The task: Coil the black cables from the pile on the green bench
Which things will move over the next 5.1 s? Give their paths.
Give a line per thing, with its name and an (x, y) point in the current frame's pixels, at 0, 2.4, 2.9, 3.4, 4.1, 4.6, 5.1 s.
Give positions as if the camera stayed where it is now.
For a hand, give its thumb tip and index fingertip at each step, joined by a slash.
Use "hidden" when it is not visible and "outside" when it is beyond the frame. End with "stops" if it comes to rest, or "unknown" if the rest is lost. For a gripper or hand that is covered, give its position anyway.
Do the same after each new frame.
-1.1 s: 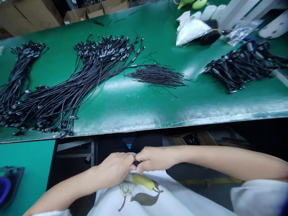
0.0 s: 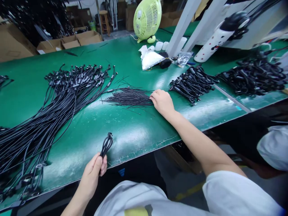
black cable: (106, 148) (107, 138) (101, 140) (112, 160) (129, 130) (192, 78) hidden
right hand: (151, 97)/(150, 97) (103, 162)/(105, 161) (103, 157)/(109, 153) (114, 155)/(113, 156) (135, 136)/(131, 137) (186, 79)/(197, 76) (143, 103)/(137, 102)

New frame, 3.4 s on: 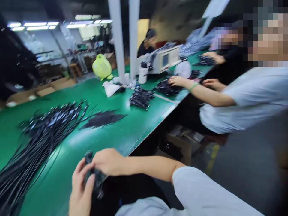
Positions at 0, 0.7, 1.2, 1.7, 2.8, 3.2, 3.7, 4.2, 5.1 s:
black cable: (94, 174) (105, 143) (138, 95) hidden hidden hidden hidden hidden hidden
black cable: hidden hidden hidden hidden (50, 188) (75, 215) (66, 211) (54, 204) (80, 200)
right hand: (94, 168)/(95, 171) (110, 146)/(108, 149) (134, 97)/(140, 93) (109, 119)/(106, 120) (99, 163)/(106, 161) (85, 184)/(92, 175) outside/(113, 211) (98, 209)/(110, 200) (69, 186)/(71, 193)

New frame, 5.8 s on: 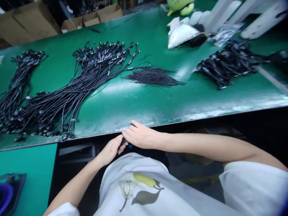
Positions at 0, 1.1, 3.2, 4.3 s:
black cable: (125, 139) (128, 120) (114, 140) (127, 111)
left hand: (122, 136)/(125, 147) (126, 123)/(128, 130) (104, 127)/(115, 130) (126, 110)/(127, 105)
right hand: (128, 142)/(125, 140) (168, 72)/(165, 74) unknown

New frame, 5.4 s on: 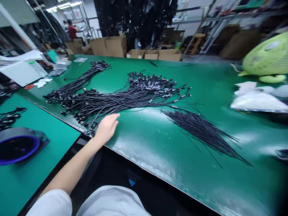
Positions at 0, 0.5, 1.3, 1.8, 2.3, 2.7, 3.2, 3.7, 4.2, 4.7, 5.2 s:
black cable: hidden hidden (145, 80) (199, 89) (151, 141) (146, 158) (139, 155) (147, 162) (141, 175) (139, 167) (141, 167)
left hand: (117, 120)/(120, 114) (105, 95)/(105, 95) (97, 94)/(99, 99) (107, 104)/(111, 108) (132, 132)/(134, 132) (129, 170)/(132, 174) (135, 156)/(141, 154) (140, 163)/(141, 177) (130, 161)/(127, 176) (127, 152)/(125, 170) (130, 157)/(134, 168)

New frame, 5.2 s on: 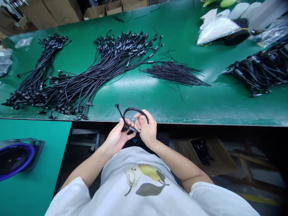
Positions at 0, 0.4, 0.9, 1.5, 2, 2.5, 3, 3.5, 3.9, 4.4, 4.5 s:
black cable: (134, 119) (135, 123) (134, 127) (140, 124) (135, 127) (140, 129) (147, 126) (151, 114) (139, 98) (141, 103) (141, 105)
thin black twist tie: hidden hidden hidden hidden hidden hidden hidden hidden hidden (156, 104) (147, 108)
left hand: (123, 117)/(129, 123) (125, 120)/(129, 128) (135, 136)/(137, 140) (145, 136)/(143, 137) (139, 130)/(137, 132) (139, 130)/(137, 136) (151, 124)/(146, 134) (150, 113)/(146, 122) (141, 98)/(142, 104) (140, 103)/(144, 105) (141, 105)/(145, 105)
right hand: (142, 115)/(135, 118) (137, 110)/(133, 117) (137, 118)/(132, 123) (136, 114)/(140, 114) (140, 128)/(140, 123) (142, 133)/(143, 130) (149, 126)/(152, 126) (161, 109)/(158, 107) (198, 69)/(196, 72) (166, 101)/(165, 104) (155, 108)/(155, 111)

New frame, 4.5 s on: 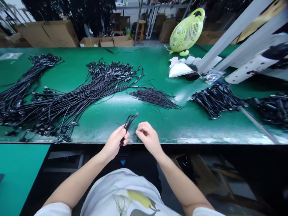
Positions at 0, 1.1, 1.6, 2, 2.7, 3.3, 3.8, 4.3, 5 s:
black cable: (127, 127) (138, 137) (138, 137) (121, 120) (126, 133) (134, 120) (147, 125) (226, 88) hidden
left hand: (127, 128)/(131, 127) (132, 146)/(128, 148) (130, 146)/(130, 141) (122, 119)/(125, 114) (132, 134)/(129, 137) (134, 123)/(135, 119) (145, 134)/(145, 122) (144, 131)/(148, 129) (75, 116)/(78, 110)
right hand: (140, 130)/(140, 133) (121, 150)/(130, 149) (121, 148)/(129, 150) (121, 121)/(122, 122) (129, 131)/(127, 135) (139, 128)/(133, 131) (151, 115)/(148, 116) (232, 84)/(227, 89) (141, 106)/(139, 103)

